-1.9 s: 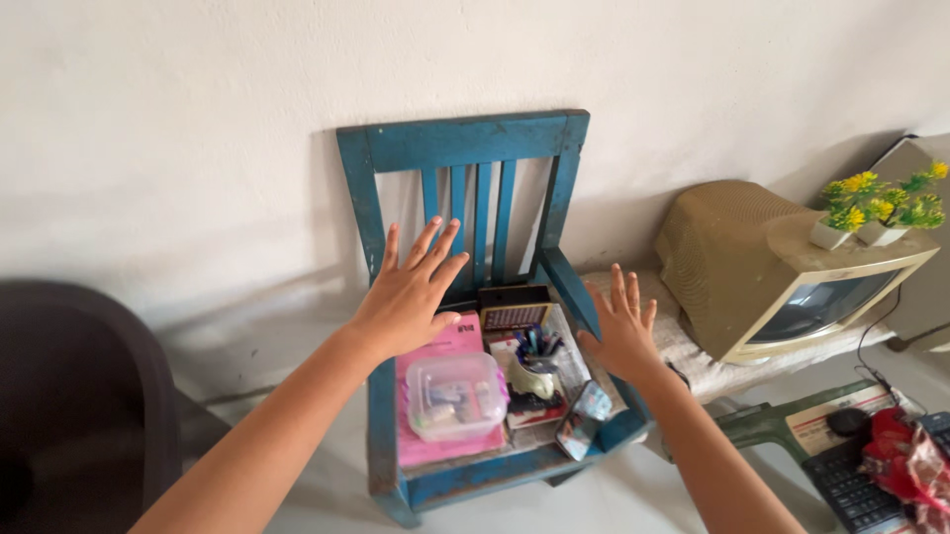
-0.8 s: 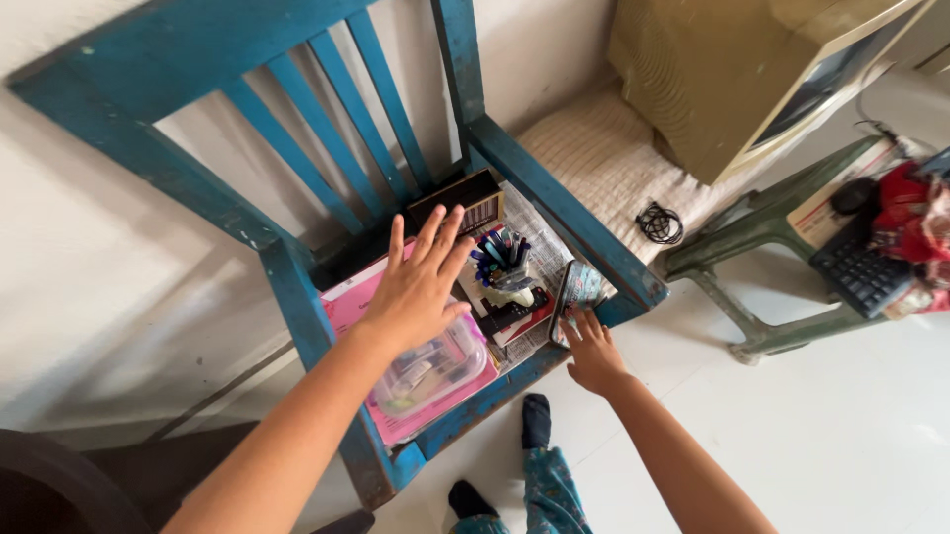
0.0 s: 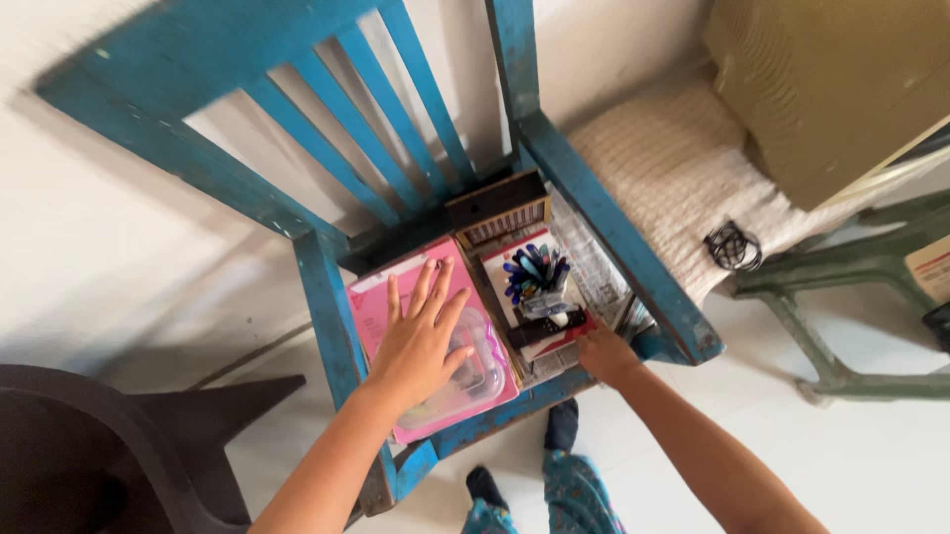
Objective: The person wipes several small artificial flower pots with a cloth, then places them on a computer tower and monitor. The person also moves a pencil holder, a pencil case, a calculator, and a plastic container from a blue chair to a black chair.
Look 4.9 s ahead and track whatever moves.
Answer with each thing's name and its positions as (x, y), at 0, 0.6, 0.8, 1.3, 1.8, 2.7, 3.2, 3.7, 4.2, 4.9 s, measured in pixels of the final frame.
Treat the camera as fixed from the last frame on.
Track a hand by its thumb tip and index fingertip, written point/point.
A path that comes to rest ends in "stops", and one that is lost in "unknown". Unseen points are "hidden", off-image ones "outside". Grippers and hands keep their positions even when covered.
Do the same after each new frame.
teal and black tin pencil case: (626, 319) (611, 412) (687, 471) outside hidden hidden outside outside outside outside
left hand: (471, 353)/(463, 291) (520, 411)/(518, 326) outside/(639, 427) outside outside unknown
right hand: (589, 357)/(591, 356) (637, 397)/(669, 378) (747, 456)/(760, 463) outside unknown

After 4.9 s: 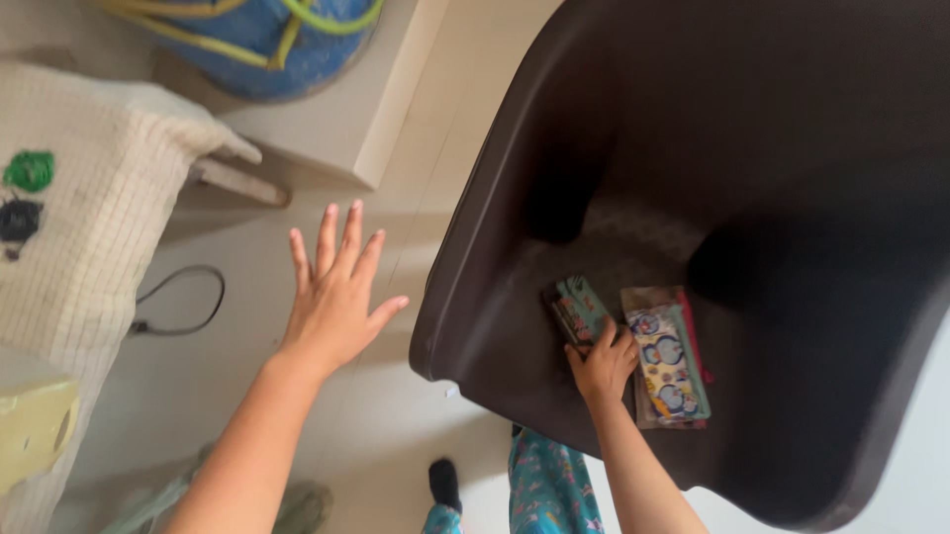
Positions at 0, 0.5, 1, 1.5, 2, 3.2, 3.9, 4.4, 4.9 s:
teal and black tin pencil case: (585, 317) (574, 312) (600, 360) stops
left hand: (402, 304)/(377, 233) (400, 315)/(375, 246) outside/(151, 505) unknown
right hand: (568, 351)/(609, 318) (569, 352)/(606, 314) (657, 414)/(725, 356) unknown

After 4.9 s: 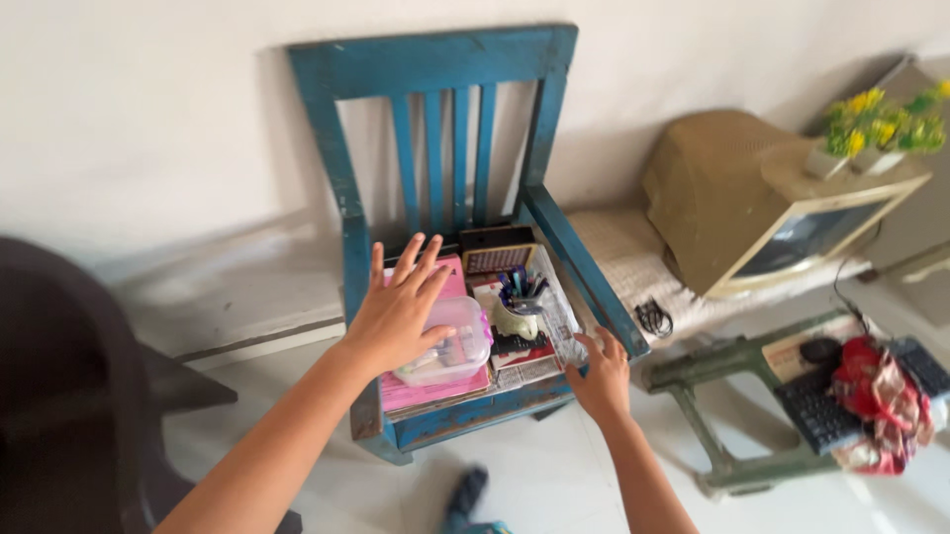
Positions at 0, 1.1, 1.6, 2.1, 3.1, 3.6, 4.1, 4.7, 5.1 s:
pale green pencil holder with pens: (518, 309) (520, 323) (533, 282) (719, 431) outside outside outside outside outside
left hand: (451, 334)/(445, 266) (469, 309)/(470, 267) (521, 320)/(516, 231) (698, 504)/(699, 263) outside outside outside outside outside
right hand: (570, 366)/(576, 336) (522, 347)/(529, 351) (558, 317)/(559, 313) (687, 487)/(764, 391) outside outside outside outside outside

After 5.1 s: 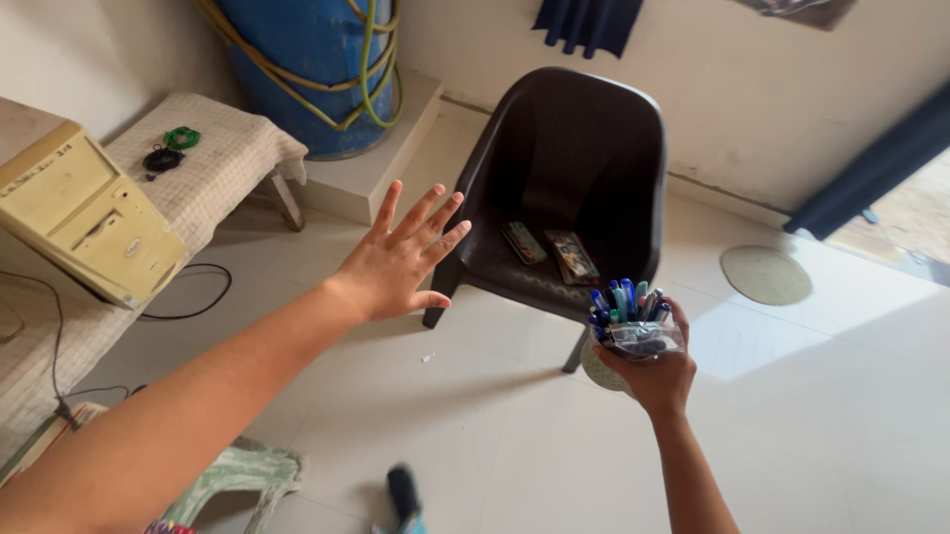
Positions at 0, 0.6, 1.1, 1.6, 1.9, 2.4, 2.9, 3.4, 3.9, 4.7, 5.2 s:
pale green pencil holder with pens: (626, 335) (574, 261) (556, 268) (555, 264) (555, 258) (570, 272) (570, 272) (570, 272) hidden hidden hidden
left hand: (449, 306)/(465, 223) (451, 225)/(447, 180) (443, 221)/(433, 186) (448, 233)/(438, 200) (451, 233)/(442, 195) (389, 142)/(375, 68) (78, 66)/outside unknown
right hand: (596, 348)/(647, 308) (553, 276)/(602, 255) (540, 275)/(584, 266) (538, 276)/(583, 262) (548, 283)/(591, 264) (623, 118)/(678, 60) outside (317, 207)/(231, 71) unknown

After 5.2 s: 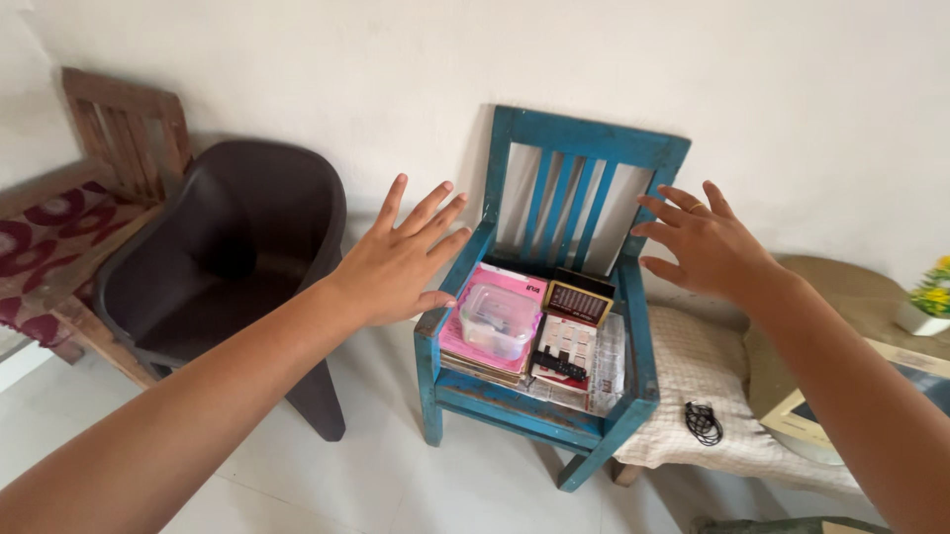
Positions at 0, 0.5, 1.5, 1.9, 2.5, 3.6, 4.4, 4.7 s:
black box with gold-framed number grid: (579, 298) (579, 298) (579, 298) (589, 323) (586, 315) (527, 140) outside hidden
left hand: (452, 307)/(464, 232) (447, 246)/(463, 195) (533, 273)/(553, 245) (532, 289)/(547, 264) (523, 275)/(543, 247) (558, 180)/(598, 124) outside outside
right hand: (647, 263)/(640, 230) (615, 240)/(617, 220) (587, 339)/(600, 311) (589, 355)/(594, 330) (583, 360)/(601, 334) (680, 229)/(687, 223) unknown

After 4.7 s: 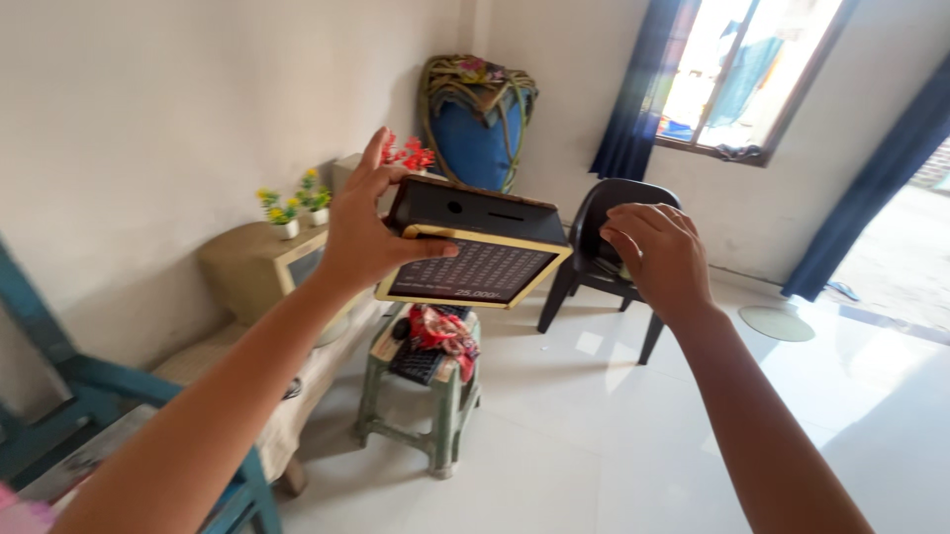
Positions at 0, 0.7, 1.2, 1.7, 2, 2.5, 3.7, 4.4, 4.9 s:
black box with gold-framed number grid: (475, 245) (601, 212) (688, 201) (698, 191) (669, 183) (664, 191) (642, 279) (658, 275) (658, 275)
left hand: (454, 251)/(422, 177) (579, 227)/(555, 176) (662, 213)/(647, 177) (669, 203)/(655, 176) (645, 197)/(633, 171) (602, 190)/(604, 171) (605, 225)/(603, 216) (602, 152)/(601, 135) (598, 136)/(596, 106)
right hand: (608, 234)/(611, 224) (625, 249)/(623, 179) (700, 225)/(700, 184) (709, 205)/(702, 174) (686, 195)/(676, 174) (676, 199)/(684, 186) (641, 292)/(659, 286) (653, 160)/(662, 140) (658, 116)/(658, 99)

